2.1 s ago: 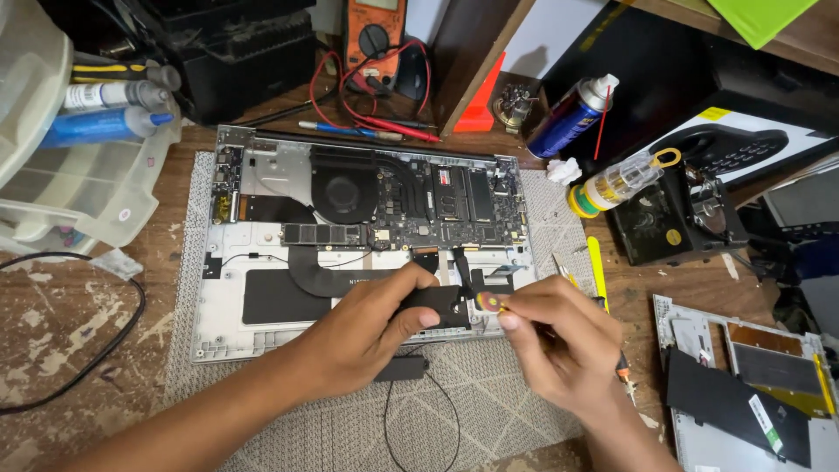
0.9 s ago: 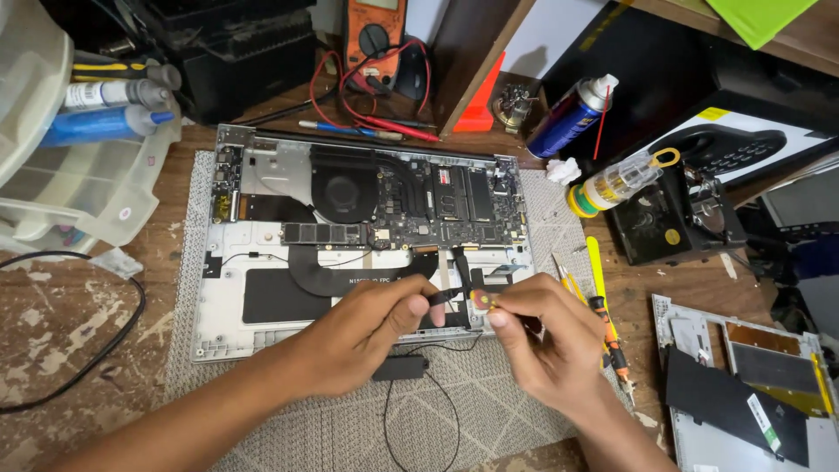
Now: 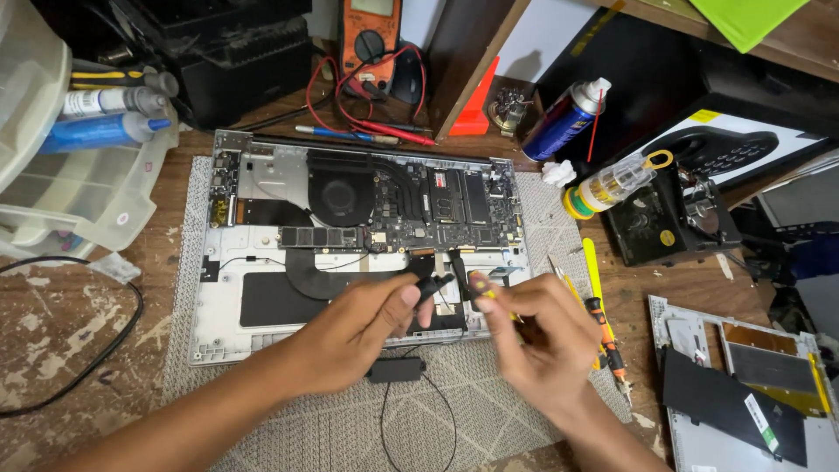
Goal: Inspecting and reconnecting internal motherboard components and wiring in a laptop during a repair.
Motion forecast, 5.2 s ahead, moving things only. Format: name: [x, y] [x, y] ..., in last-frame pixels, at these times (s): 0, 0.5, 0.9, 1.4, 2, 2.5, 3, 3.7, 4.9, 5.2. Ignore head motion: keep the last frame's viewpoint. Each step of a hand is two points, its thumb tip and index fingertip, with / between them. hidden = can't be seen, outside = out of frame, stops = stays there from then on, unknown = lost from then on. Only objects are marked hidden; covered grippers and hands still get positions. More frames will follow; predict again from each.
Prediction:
black laptop speaker module: [430, 287] [429, 297] [425, 288] [429, 297] [430, 323] [432, 328] [422, 335] [422, 321] [419, 314] [431, 324]
yellow toothbrush: [509, 311] [491, 320] [502, 311] [487, 335] [513, 340] [539, 339] [535, 326] [524, 306] [472, 319] [467, 323]
left hand: [410, 293]/[424, 331] [416, 299]/[427, 340] [410, 285]/[422, 329] [415, 299]/[424, 339] [432, 331]/[442, 335] [442, 348]/[429, 349] [434, 340]/[429, 371] [421, 311]/[420, 364] [419, 300]/[421, 343] [430, 318]/[421, 354]
right hand: [481, 300]/[493, 309] [462, 316]/[473, 318] [482, 305]/[489, 305] [459, 332]/[468, 328] [446, 344]/[459, 326] [473, 332]/[478, 324] [475, 321]/[477, 311] [465, 309]/[471, 280] [454, 318]/[466, 324] [452, 326]/[458, 328]

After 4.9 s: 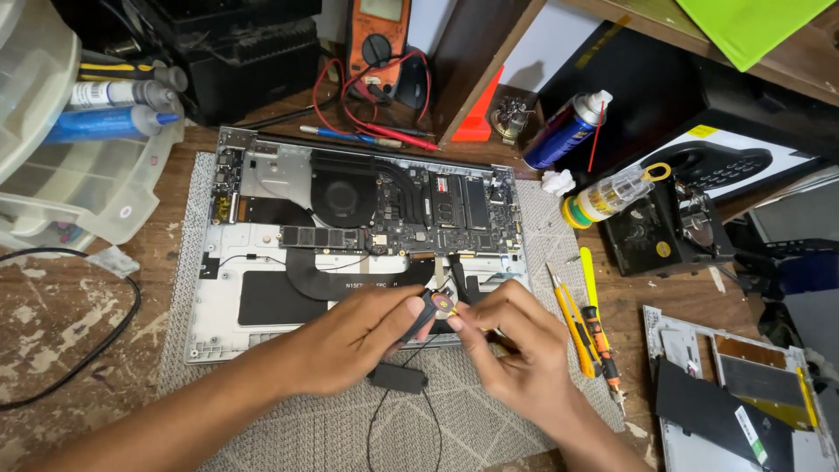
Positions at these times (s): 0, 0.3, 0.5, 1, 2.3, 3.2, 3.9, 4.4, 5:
black laptop speaker module: [419, 317] [432, 327] [433, 326] [426, 310] [423, 281] [421, 281] [442, 322] [441, 313] [441, 303]
yellow toothbrush: [472, 324] [467, 328] [479, 325] [489, 315] [470, 327] [459, 338] [484, 329] [489, 316] [506, 298]
left hand: [421, 303]/[420, 346] [431, 321]/[420, 357] [434, 322]/[426, 358] [425, 298]/[443, 331] [419, 288]/[424, 296] [427, 314]/[436, 277] [441, 350]/[457, 334] [436, 332]/[464, 311] [437, 333]/[461, 297]
right hand: [454, 322]/[466, 328] [452, 330]/[458, 332] [464, 320]/[467, 318] [468, 308]/[474, 304] [449, 324]/[459, 335] [446, 340]/[455, 343] [473, 312]/[480, 314] [472, 309]/[478, 311] [487, 293]/[497, 294]

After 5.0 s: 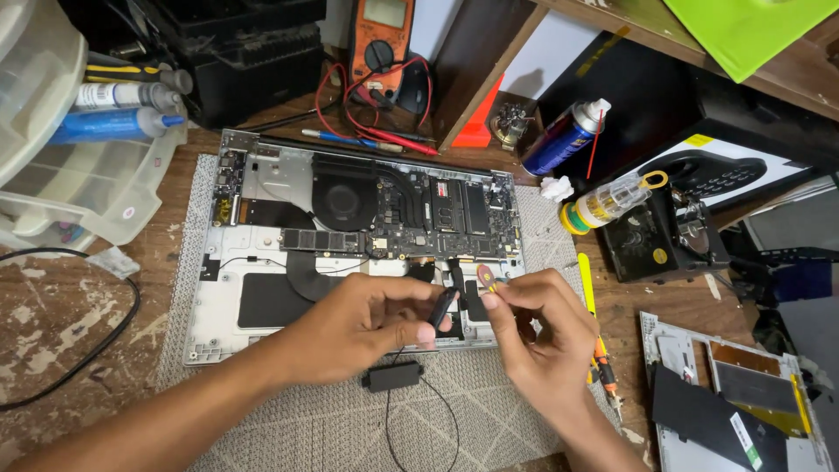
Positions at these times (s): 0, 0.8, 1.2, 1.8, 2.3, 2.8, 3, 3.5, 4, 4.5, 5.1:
black laptop speaker module: [442, 308] [435, 310] [436, 319] [435, 318] [436, 317] [436, 316] [437, 314] [432, 305] [436, 308] [437, 323] [429, 321]
yellow toothbrush: [506, 304] [492, 329] [487, 329] [478, 341] [479, 340] [487, 338] [466, 359] [475, 344] [476, 340] [489, 311] [522, 295]
left hand: [438, 338]/[462, 302] [432, 357]/[444, 278] [439, 374]/[462, 269] [434, 371]/[468, 276] [434, 367]/[466, 273] [439, 367]/[463, 271] [439, 365]/[462, 272] [437, 352]/[458, 270] [441, 357]/[463, 277] [431, 367]/[470, 278] [416, 361]/[469, 290]
right hand: [487, 299]/[497, 300] [464, 317]/[474, 319] [461, 323]/[471, 322] [456, 345]/[464, 341] [464, 338]/[469, 340] [462, 333]/[471, 335] [453, 360]/[466, 367] [453, 342]/[465, 346] [457, 334]/[469, 338] [475, 309]/[473, 297] [506, 289]/[506, 284]

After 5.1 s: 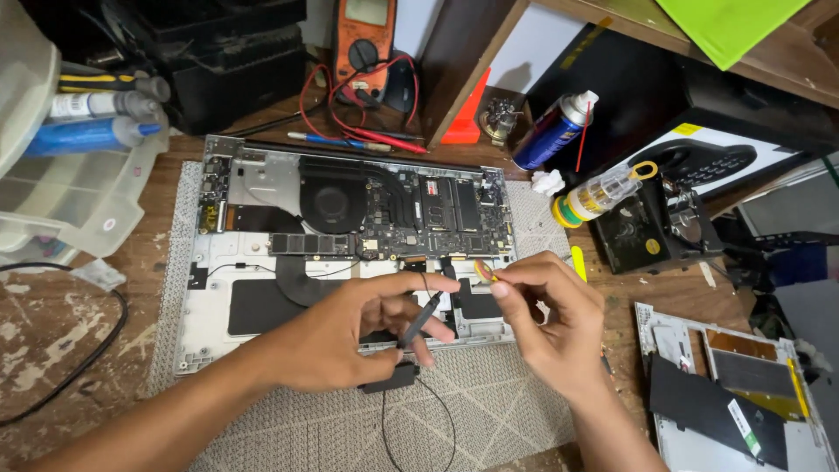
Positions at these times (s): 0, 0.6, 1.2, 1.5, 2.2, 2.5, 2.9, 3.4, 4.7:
black laptop speaker module: [419, 321] [410, 307] [408, 309] [406, 310] [414, 314] [418, 305] [417, 299] [419, 310] [417, 319]
yellow toothbrush: [513, 291] [499, 308] [485, 318] [481, 319] [466, 332] [490, 328] [483, 321] [545, 329] [532, 314]
left hand: [408, 362]/[460, 288] [402, 334]/[452, 282] [402, 321]/[449, 295] [424, 317]/[447, 301] [426, 328]/[453, 311] [426, 324]/[454, 306] [423, 320]/[449, 295] [417, 319]/[415, 312] [431, 323]/[417, 324]
right hand: [496, 286]/[496, 281] [475, 300]/[479, 300] [458, 314]/[467, 310] [454, 316]/[463, 310] [440, 338]/[449, 326] [467, 320]/[476, 317] [458, 311]/[469, 314] [544, 277]/[540, 274] [438, 335]/[442, 344]

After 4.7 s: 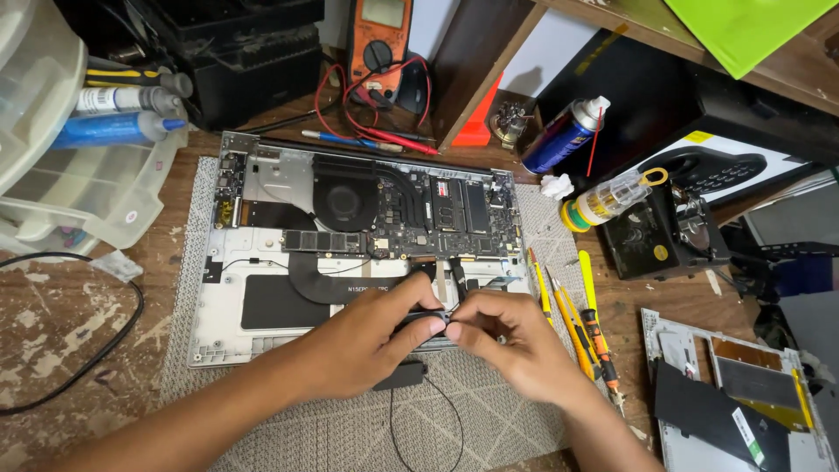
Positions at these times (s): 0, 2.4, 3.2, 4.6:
black laptop speaker module: [426, 319] [412, 315] [412, 304] [405, 308]
right hand: [447, 335]/[451, 344] [625, 444]/[621, 438] [496, 300]/[473, 286] [470, 303]/[458, 289]

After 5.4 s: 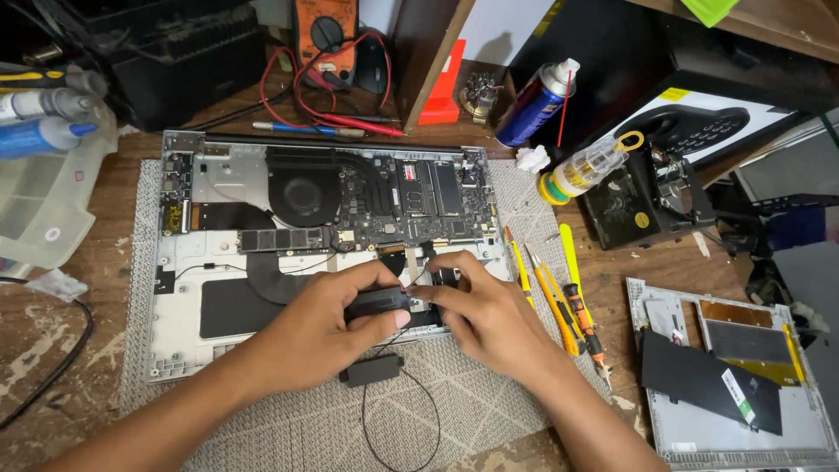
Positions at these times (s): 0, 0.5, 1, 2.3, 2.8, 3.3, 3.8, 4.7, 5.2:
yellow toothbrush: [522, 273] [522, 273] [536, 303] [418, 337] [387, 336] [415, 333] [400, 337] [427, 333] [424, 332]
left hand: [404, 320]/[398, 321] [405, 321]/[398, 321] [403, 326]/[398, 321] [407, 307]/[418, 312] [405, 315]/[389, 342] [411, 311]/[384, 335] [408, 317]/[389, 338] stops
right hand: [447, 300]/[415, 292] [447, 298]/[422, 290] [514, 257]/[521, 232] [428, 324]/[443, 336] [415, 319]/[423, 320] [443, 316]/[455, 318] [427, 322]/[433, 330] [447, 323]/[459, 325] [444, 323]/[454, 329]

